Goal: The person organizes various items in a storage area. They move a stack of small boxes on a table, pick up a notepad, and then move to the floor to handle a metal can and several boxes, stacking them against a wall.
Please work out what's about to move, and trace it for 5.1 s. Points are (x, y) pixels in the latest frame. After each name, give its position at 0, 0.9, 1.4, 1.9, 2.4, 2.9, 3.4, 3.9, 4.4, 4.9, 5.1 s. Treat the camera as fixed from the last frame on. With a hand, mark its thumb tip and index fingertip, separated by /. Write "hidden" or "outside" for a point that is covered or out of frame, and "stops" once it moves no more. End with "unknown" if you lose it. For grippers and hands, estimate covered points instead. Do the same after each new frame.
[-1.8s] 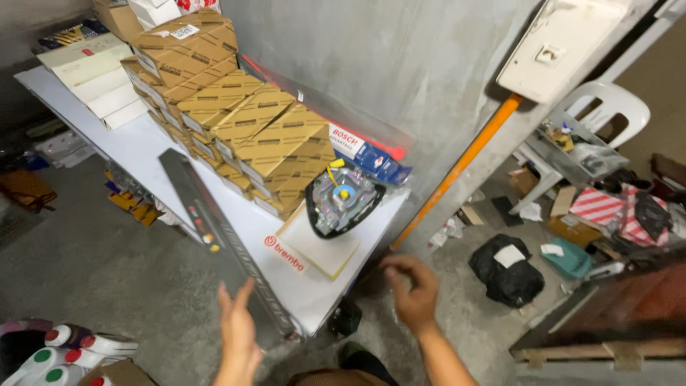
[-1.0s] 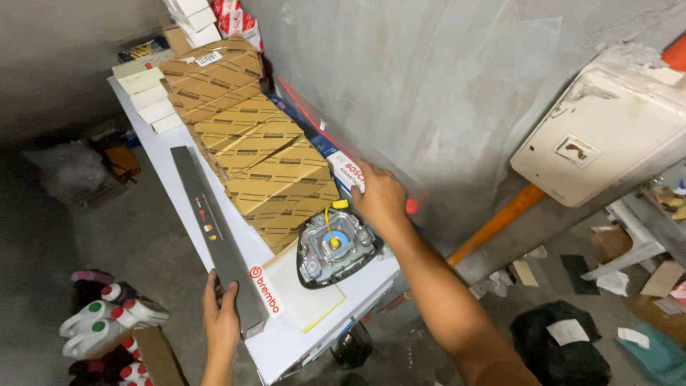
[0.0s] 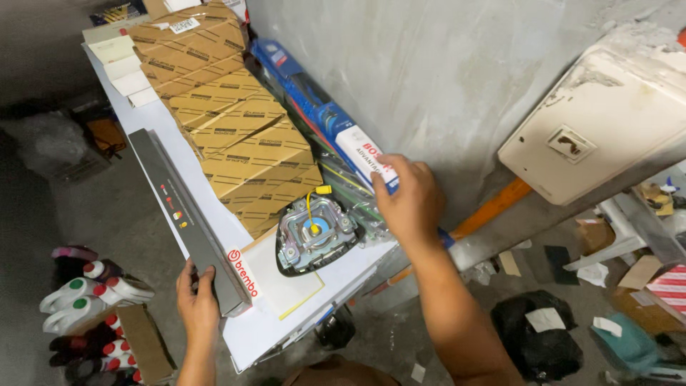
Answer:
blue Bosch wiper pack: (345, 137) (334, 165) (377, 207) (377, 207) (377, 207) (355, 169) (346, 136) (327, 156) (327, 146) stops
red dipstick in clear plastic bag: (325, 120) (344, 144) (350, 127) (350, 199) (347, 218) (200, 162) outside (3, 335) (41, 288) (99, 263) (121, 274)
left hand: (209, 271)/(194, 259) (208, 265)/(193, 254) (193, 281)/(186, 269) (234, 282)/(238, 259) (348, 247)/(348, 213) (186, 278)/(218, 213) (32, 334)/(57, 349) (31, 360)/(48, 351) (87, 337)/(69, 302) (143, 312)/(129, 293) (156, 305)/(137, 281)
right hand: (376, 175)/(382, 161) (382, 197)/(396, 166) (390, 150)/(397, 149) (365, 299)/(376, 305) (437, 351)/(450, 330) (378, 240)/(382, 208) (374, 179)/(379, 173) (366, 206)/(370, 203) (362, 207)/(368, 189) (364, 209)/(370, 185) (363, 212)/(364, 178)

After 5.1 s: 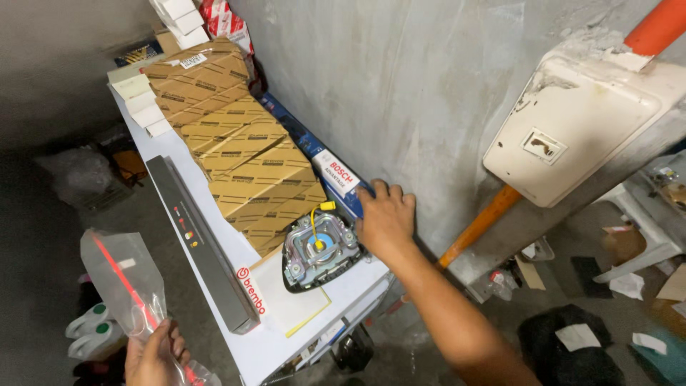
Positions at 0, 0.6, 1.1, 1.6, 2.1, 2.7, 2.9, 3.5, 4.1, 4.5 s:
long dark gray wiper box: (202, 242) (202, 242) (202, 242) (202, 241) (185, 244) (165, 234) (247, 201) (318, 161) (291, 151) (302, 160)
blue Bosch wiper pack: (325, 161) (330, 163) (335, 162) (310, 175) stops
red dipstick in clear plastic bag: (134, 295) (134, 305) (154, 303) (177, 291) (168, 274) (130, 223) (202, 167) (138, 242) (130, 253) (111, 245)
left hand: (167, 325)/(150, 301) (173, 326)/(153, 313) (187, 320)/(170, 310) (220, 306)/(201, 296) (213, 300)/(192, 285) (284, 344)/(220, 317) (285, 320)/(258, 287) (212, 325)/(183, 309) (201, 323)/(177, 308) (180, 328)/(156, 312)
right hand: (362, 224)/(362, 191) (353, 211)/(349, 179) (358, 208)/(352, 185) (380, 239)/(382, 224) (305, 336)/(302, 325) (299, 341)/(295, 293) (359, 301)/(342, 267) (415, 196)/(383, 201) (395, 186)/(360, 200) (372, 201)/(370, 201)

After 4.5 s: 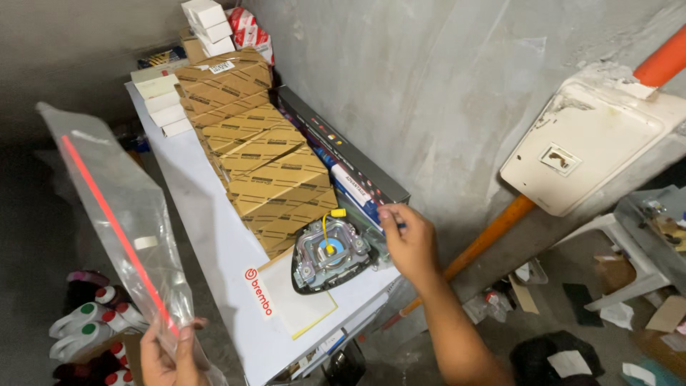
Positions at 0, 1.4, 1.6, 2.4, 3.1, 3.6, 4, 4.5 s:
red dipstick in clear plastic bag: (126, 241) (330, 146) (328, 149) (311, 151) (332, 176) (323, 167) (328, 182) (322, 201)
left hand: (187, 330)/(164, 311) (366, 177)/(338, 143) (337, 204)/(317, 170) (201, 326)/(195, 310) (206, 323)/(202, 306) (206, 323)/(201, 307) (208, 327)/(204, 312) (211, 211)/(205, 205)
right hand: (384, 214)/(382, 214) (375, 207)/(379, 198) (364, 197)/(367, 194) (340, 215)/(343, 183) (361, 198)/(346, 187) (346, 181)/(329, 166) (338, 199)/(338, 170) (363, 240)/(367, 225)

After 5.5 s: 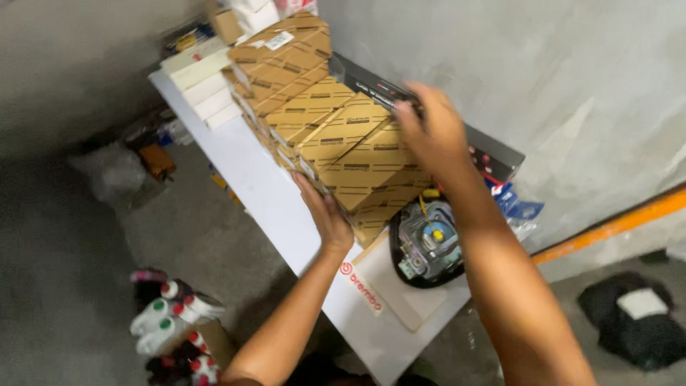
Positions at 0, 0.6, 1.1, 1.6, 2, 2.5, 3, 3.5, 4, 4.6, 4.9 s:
left hand: (329, 198)/(299, 173) (359, 216)/(319, 187) (351, 210)/(303, 173) (360, 209)/(312, 170) (358, 212)/(310, 173) (376, 226)/(327, 182) (353, 233)/(312, 195) (356, 219)/(319, 183) (359, 229)/(315, 187) (363, 240)/(330, 189) (364, 242)/(332, 190)
right hand: (403, 107)/(411, 86) (364, 117)/(379, 102) (359, 115)/(384, 111) (364, 108)/(392, 95) (358, 110)/(390, 89) (378, 129)/(411, 113) (380, 134)/(412, 116) (379, 131)/(414, 108) (447, 132)/(474, 116) (394, 191)/(425, 181) (394, 200)/(428, 187)

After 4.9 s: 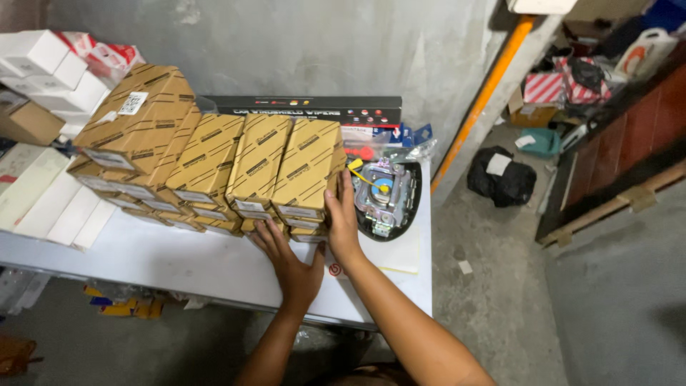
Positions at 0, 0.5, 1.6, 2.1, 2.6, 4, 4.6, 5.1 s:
white and yellow notepad: (392, 254) (392, 254) (387, 257) (402, 278) (411, 292) (357, 322) (263, 215) (255, 146)
stack of small brown parts boxes: (257, 169) (260, 172) (245, 179) stops
Brembo sticker: (336, 270) (336, 270) (360, 279) hidden hidden (327, 311) stops
left hand: (323, 246)/(267, 220) (321, 249)/(268, 222) (348, 290)/(334, 261) unknown
right hand: (330, 190)/(345, 168) (402, 261)/(443, 227) (406, 294)/(422, 229) (409, 309)/(401, 274) (414, 319)/(410, 300) (410, 373)/(405, 343) (471, 342)/(461, 323) (484, 351)/(479, 335)

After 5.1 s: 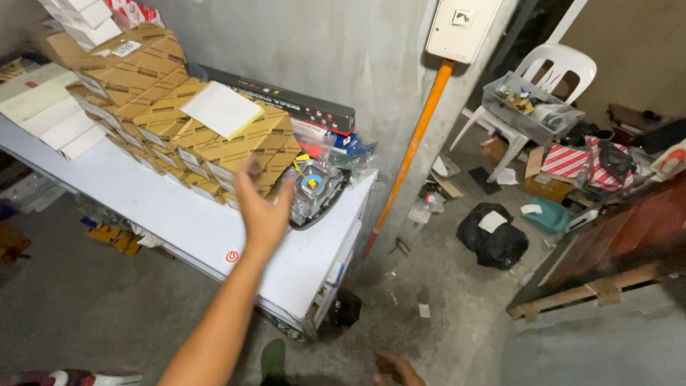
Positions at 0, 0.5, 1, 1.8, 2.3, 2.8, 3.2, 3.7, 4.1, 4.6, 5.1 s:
black steering wheel airbag module: (312, 188) (313, 189) (318, 212) (313, 233) (373, 328) (319, 318) outside outside outside outside (177, 342)
left hand: (287, 181)/(252, 159) (333, 220)/(279, 184) (328, 240)/(292, 213) (256, 228)/(311, 235) (314, 327)/(326, 281) (244, 327)/(274, 308) outside/(168, 372) outside/(157, 383) outside outside (160, 355)/(174, 350)
right hand: (375, 364)/(381, 351) (375, 358)/(379, 336) (366, 380)/(369, 364) (371, 227)/(338, 218) (383, 316)/(362, 304) (357, 332)/(343, 308) outside/(244, 353) (170, 373)/(174, 364) (154, 365)/(158, 357) (149, 344)/(151, 353) (190, 310)/(184, 316)

